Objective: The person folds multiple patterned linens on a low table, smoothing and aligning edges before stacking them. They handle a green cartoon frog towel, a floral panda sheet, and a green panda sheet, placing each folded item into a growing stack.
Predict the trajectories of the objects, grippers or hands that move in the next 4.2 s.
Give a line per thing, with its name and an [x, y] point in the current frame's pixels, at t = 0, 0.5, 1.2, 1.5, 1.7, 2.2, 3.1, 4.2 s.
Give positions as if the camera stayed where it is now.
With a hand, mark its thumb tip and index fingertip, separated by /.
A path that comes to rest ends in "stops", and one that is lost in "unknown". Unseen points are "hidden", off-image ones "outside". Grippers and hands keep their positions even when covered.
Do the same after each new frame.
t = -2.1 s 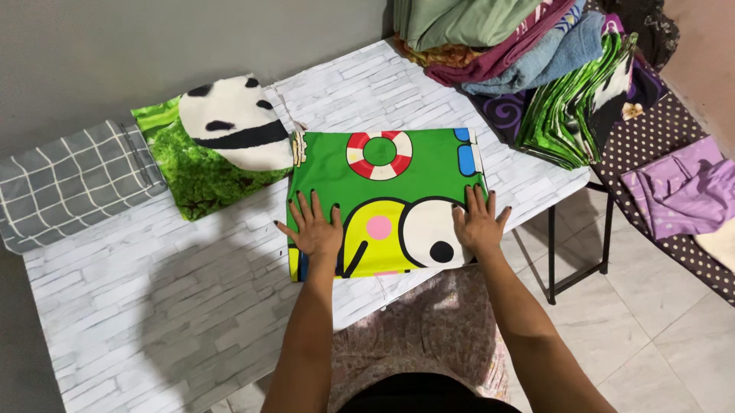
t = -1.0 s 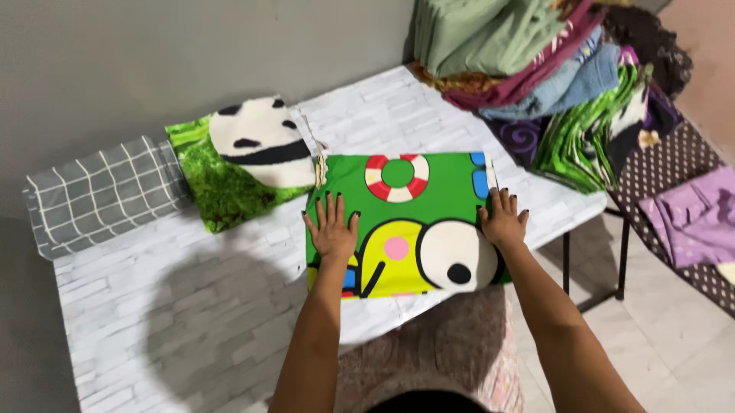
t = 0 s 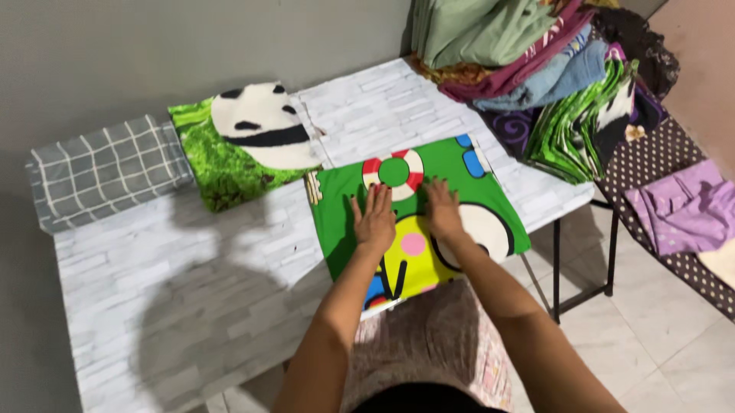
green cartoon frog cloth: [413, 220] [409, 222] [407, 214] [403, 210] [404, 208] [411, 219] [416, 236] [454, 233]
left hand: [393, 214]/[388, 190] [380, 185]/[364, 166] [332, 227]/[325, 209] [322, 247]/[323, 225] [316, 252]/[322, 231] [320, 248]/[323, 232] [300, 221]/[305, 207] [453, 160]/[452, 155]
right hand: [427, 210]/[428, 184] [427, 166]/[437, 142] [378, 274]/[376, 250] [362, 313]/[358, 290] [363, 309]/[360, 294] [365, 313]/[359, 304] [375, 315]/[373, 309] [501, 278]/[504, 274]

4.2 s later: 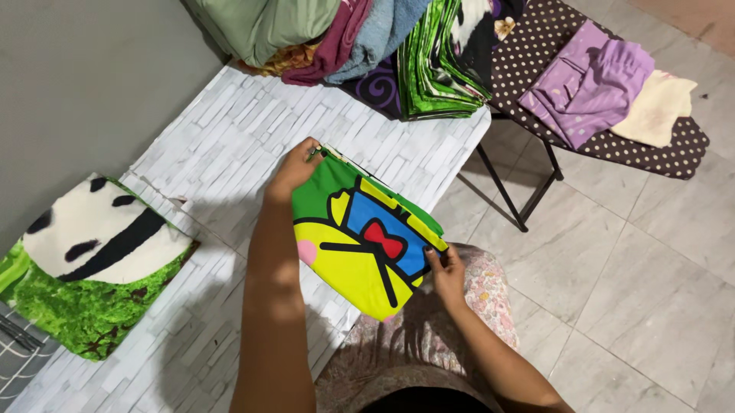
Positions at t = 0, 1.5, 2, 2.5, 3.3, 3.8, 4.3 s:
green cartoon frog cloth: [362, 229] [326, 192] [307, 238] [312, 229] [312, 231] [311, 238] [305, 224]
left hand: [321, 156]/[318, 151] [186, 225]/[172, 189] [245, 333]/[244, 319] [258, 300]/[261, 306] [263, 291]/[264, 292] [254, 285]/[255, 282] [250, 288]/[256, 284]
right hand: [427, 249]/[430, 242] [433, 175]/[444, 152] [418, 231]/[409, 228] [401, 226]/[403, 228] [402, 230]/[405, 231] [331, 278]/[315, 293] [381, 222]/[376, 224]

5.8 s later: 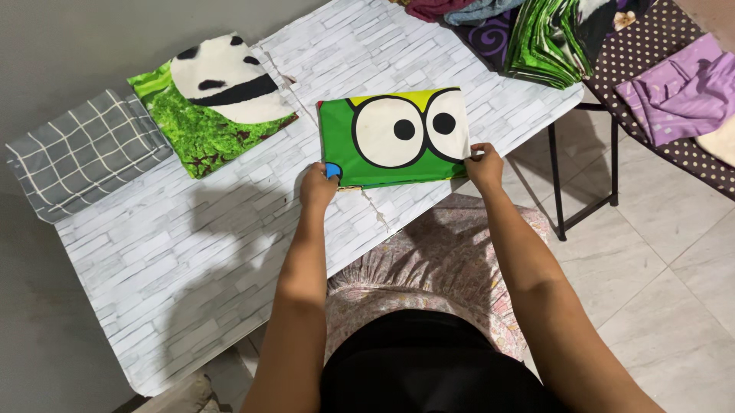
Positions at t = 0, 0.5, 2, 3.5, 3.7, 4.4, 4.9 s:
green cartoon frog cloth: [394, 139] [395, 138] [398, 135] [410, 129] [409, 129] [415, 132] [407, 134]
left hand: [334, 178]/[327, 174] [334, 177]/[326, 174] [389, 151]/[383, 129] [325, 118]/[323, 109] [324, 116]/[325, 114] [351, 129]/[341, 110] [384, 132]/[374, 109]
right hand: [467, 160]/[475, 149] [470, 160]/[477, 149] [425, 144]/[429, 119] [361, 155]/[361, 129] [361, 155]/[361, 129] [362, 159]/[362, 132] [401, 119]/[403, 95]

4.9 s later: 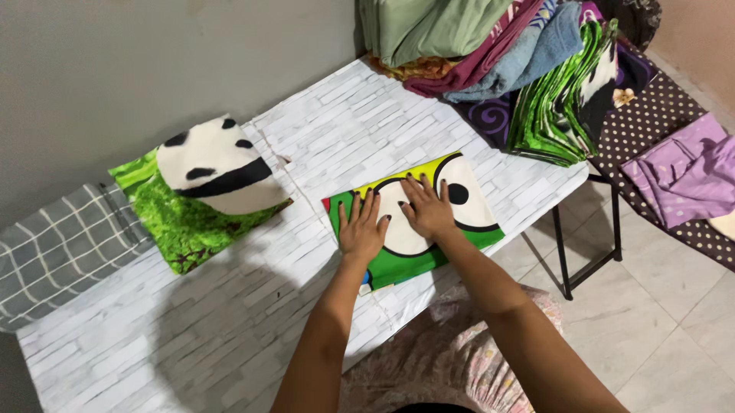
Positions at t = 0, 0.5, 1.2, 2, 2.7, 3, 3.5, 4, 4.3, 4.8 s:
green cartoon frog cloth: [411, 220] [406, 221] [405, 214] [414, 224] [420, 243] [420, 244] [414, 249] [415, 258] [412, 254] [412, 266]
left hand: [387, 218]/[376, 194] [384, 219]/[373, 196] [356, 239]/[347, 221] [353, 262]/[344, 244] [364, 283]/[377, 254] [369, 279]/[390, 261] [373, 244]/[368, 261] [370, 245]/[370, 245] [369, 240]/[362, 240] [367, 241]/[361, 238]
right hand: [405, 205]/[406, 179] [452, 191]/[466, 167] [461, 214]/[459, 197] [454, 287]/[440, 279] [470, 290]/[456, 263] [475, 290]/[452, 263] [471, 248]/[467, 258] [463, 268]/[460, 268] [460, 262]/[466, 264] [457, 260]/[462, 266]

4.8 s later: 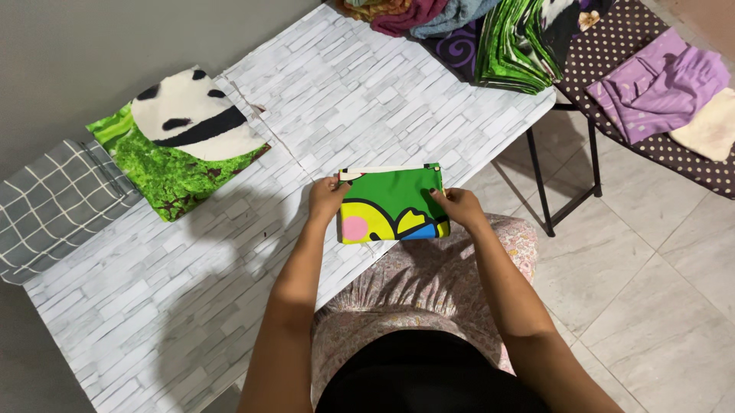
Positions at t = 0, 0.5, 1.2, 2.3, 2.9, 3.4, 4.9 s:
green cartoon frog cloth: [393, 204] [392, 203] [393, 200] [395, 198] [394, 200] [392, 207] [178, 129]
left hand: [348, 184]/[343, 183] [345, 179]/[342, 175] [390, 197]/[387, 178] [339, 216]/[337, 214] [352, 226]/[342, 221] [357, 227]/[334, 224] [150, 166]/[140, 165]
right hand: [434, 193]/[441, 200] [438, 189]/[443, 189] [411, 197]/[409, 171] [441, 213]/[450, 207] [437, 216]/[439, 219] [435, 215]/[439, 215] [240, 111]/[236, 101]

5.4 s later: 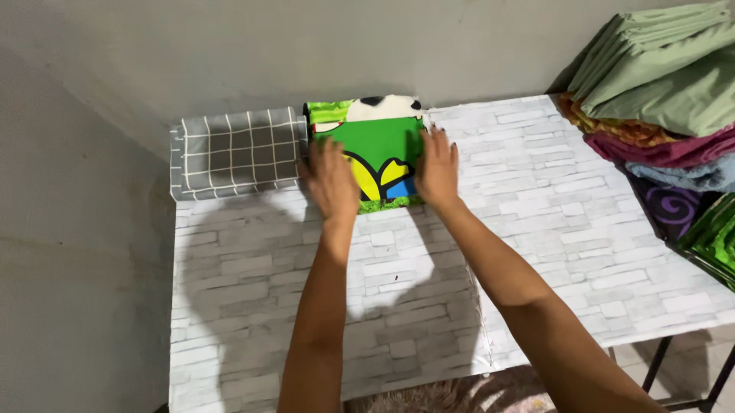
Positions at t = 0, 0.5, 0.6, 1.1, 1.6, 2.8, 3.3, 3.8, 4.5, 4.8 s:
green floral panda cloth: outside outside outside outside outside outside [603, 269] [611, 223] [499, 260] [518, 267]
left hand: [349, 162]/[335, 139] [375, 159]/[354, 135] [376, 162]/[354, 137] [451, 190]/[439, 159] [659, 313]/[673, 281] outside [607, 285]/[592, 259] [493, 271]/[502, 268] [410, 283]/[377, 270] [398, 262]/[402, 259]
right hand: [423, 163]/[424, 133] [386, 163]/[393, 134] [385, 164]/[397, 134] [502, 219]/[512, 201] outside outside unknown

